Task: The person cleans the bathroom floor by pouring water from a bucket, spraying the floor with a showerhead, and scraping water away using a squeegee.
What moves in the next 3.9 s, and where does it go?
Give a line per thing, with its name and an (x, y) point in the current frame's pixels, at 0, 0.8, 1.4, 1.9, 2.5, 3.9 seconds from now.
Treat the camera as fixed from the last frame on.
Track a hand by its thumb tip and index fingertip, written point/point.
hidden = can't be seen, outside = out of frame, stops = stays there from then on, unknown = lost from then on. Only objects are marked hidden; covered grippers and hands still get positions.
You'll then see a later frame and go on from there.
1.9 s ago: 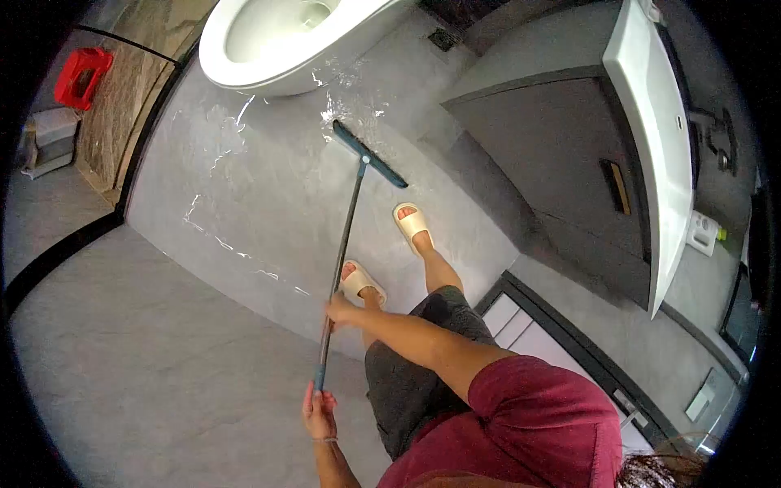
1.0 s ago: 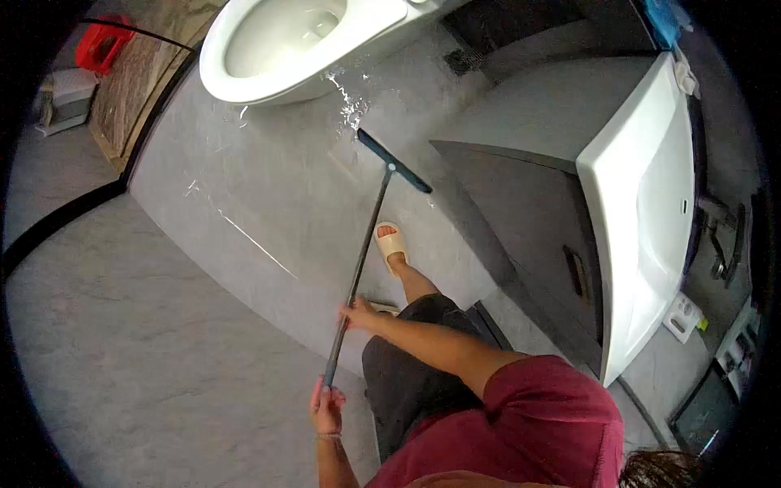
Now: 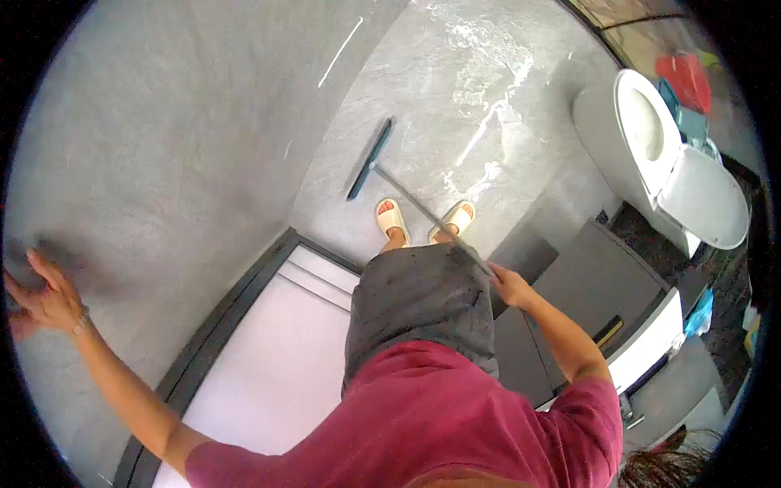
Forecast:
long-handled floor squeegee: (421, 209) (480, 178) (473, 141) (466, 124) (562, 145) outside
right hand: (491, 278)/(487, 261) (542, 234)/(541, 230) (542, 203)/(542, 200) (518, 179)/(523, 187) (601, 221)/(600, 225) (570, 17)/(569, 24)

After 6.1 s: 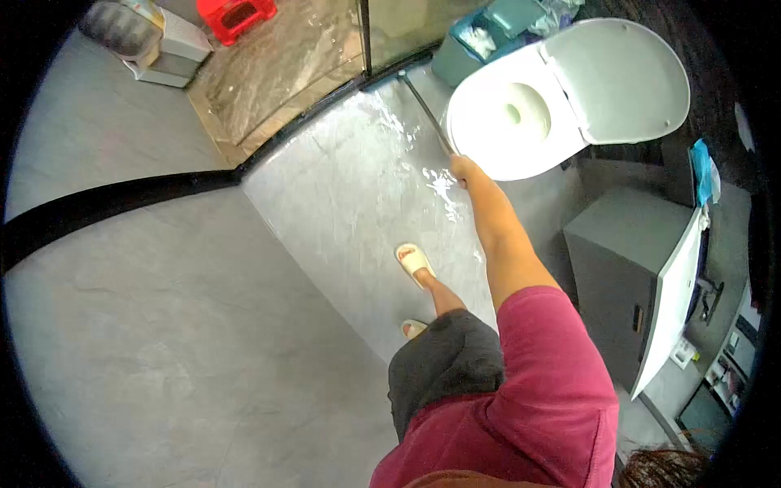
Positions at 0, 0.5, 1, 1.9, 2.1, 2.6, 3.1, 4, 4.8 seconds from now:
long-handled floor squeegee: hidden hidden (395, 226) (444, 320) (446, 321) (583, 259) (533, 339) (568, 223) (544, 225)

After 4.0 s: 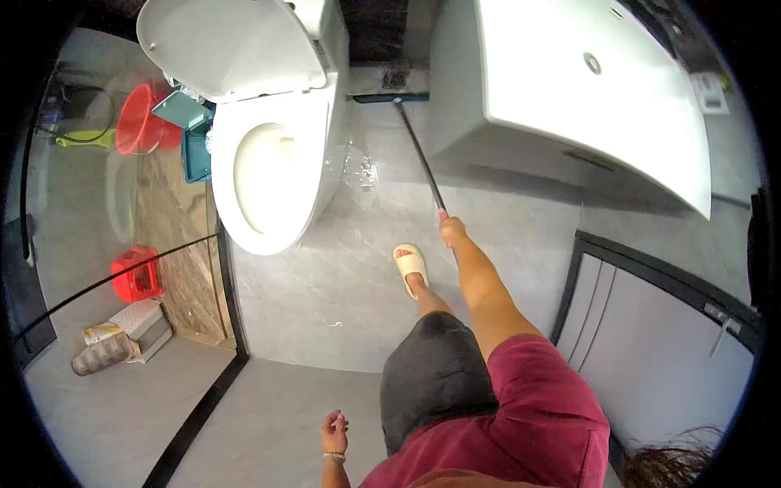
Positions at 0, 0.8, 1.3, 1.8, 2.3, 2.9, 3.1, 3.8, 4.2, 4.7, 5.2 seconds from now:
long-handled floor squeegee: (420, 152) (403, 187) (470, 297) (522, 319) (456, 178) (470, 322) (432, 223) (525, 291) (584, 275) (653, 234) hidden
white detergent bottle: (709, 94) (709, 94) (709, 94) (709, 94) (709, 94) (709, 94) (709, 94) (709, 94) (709, 94) (709, 94) (713, 111)
left hand: (341, 416)/(341, 412) (238, 361)/(239, 359) (612, 248)/(659, 218) (637, 220)/(675, 210) (640, 203)/(671, 189) (648, 214)/(680, 204) (646, 208)/(677, 201) (659, 229)/(687, 196) (669, 230)/(695, 204) (673, 227)/(685, 193) (680, 208)/(683, 174)
right hand: (440, 208)/(444, 230) (409, 259)/(408, 271) (481, 400)/(487, 388) (549, 397)/(549, 387) (520, 225)/(519, 215) (513, 401)/(516, 390) (492, 304)/(493, 292) (568, 357)/(562, 357) (635, 298)/(633, 297) (680, 247)/(677, 240) (723, 119)/(726, 130)

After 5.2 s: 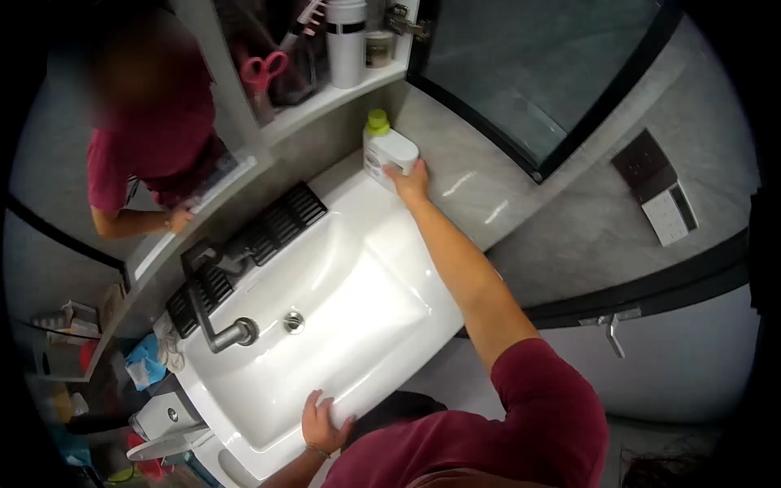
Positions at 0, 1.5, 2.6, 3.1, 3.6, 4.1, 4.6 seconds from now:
white detergent bottle: (389, 156) outside outside outside outside outside outside
yellow-green bottle cap: (377, 121) outside outside outside outside outside outside
left hand: (350, 418)/(330, 400) outside outside outside outside outside outside
right hand: (386, 169)/(409, 159) outside outside outside outside outside outside

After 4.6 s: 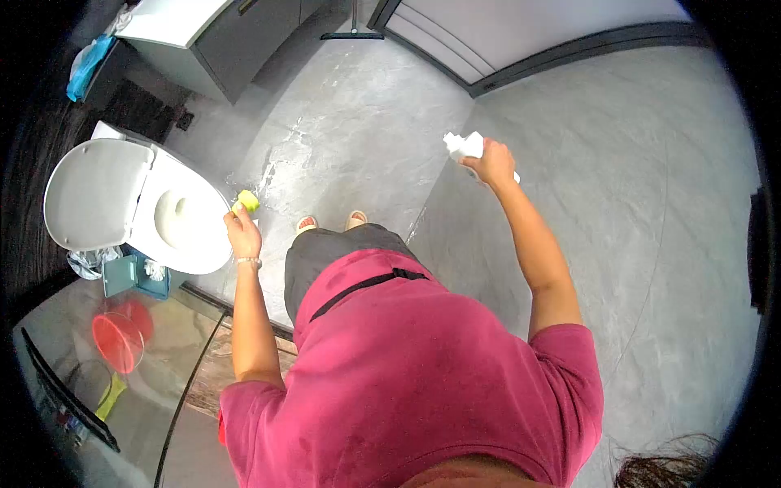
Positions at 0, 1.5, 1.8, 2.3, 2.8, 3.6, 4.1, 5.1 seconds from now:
white detergent bottle: (471, 149) (493, 144) (505, 146) (452, 137) (435, 145) (408, 185) (429, 169) (417, 157)
yellow-green bottle cap: (246, 201) (259, 212) (264, 210) (249, 223) (261, 181) (379, 140) (375, 94) (403, 138)
left hand: (239, 205)/(239, 214) (254, 214)/(252, 222) (258, 212)/(255, 221) (248, 227)/(242, 234) (263, 186)/(251, 188) (384, 161)/(361, 137) (393, 109)/(353, 91) (404, 142)/(406, 127)
right hand: (465, 161)/(483, 150) (489, 155)/(506, 143) (497, 154)/(514, 145) (470, 143)/(470, 138) (446, 155)/(448, 142) (420, 192)/(415, 166) (434, 182)/(434, 152) (417, 174)/(427, 153)

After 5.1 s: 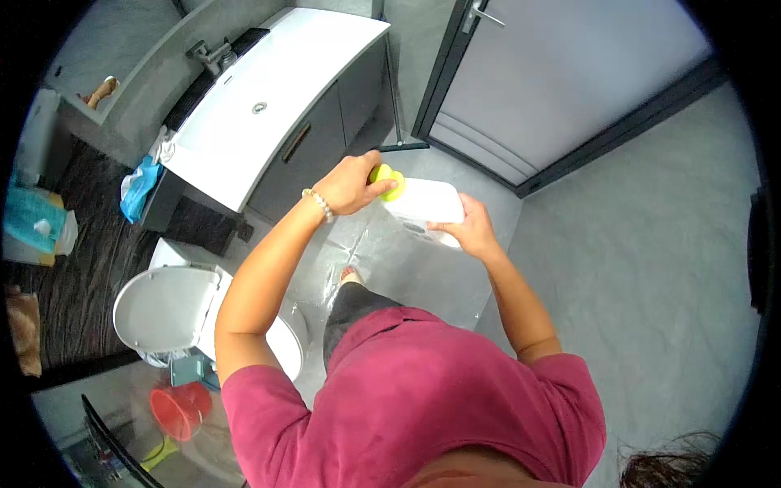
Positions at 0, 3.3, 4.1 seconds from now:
left hand: (390, 186)/(388, 171) outside outside
right hand: (429, 226)/(438, 200) (245, 431)/(251, 422) unknown

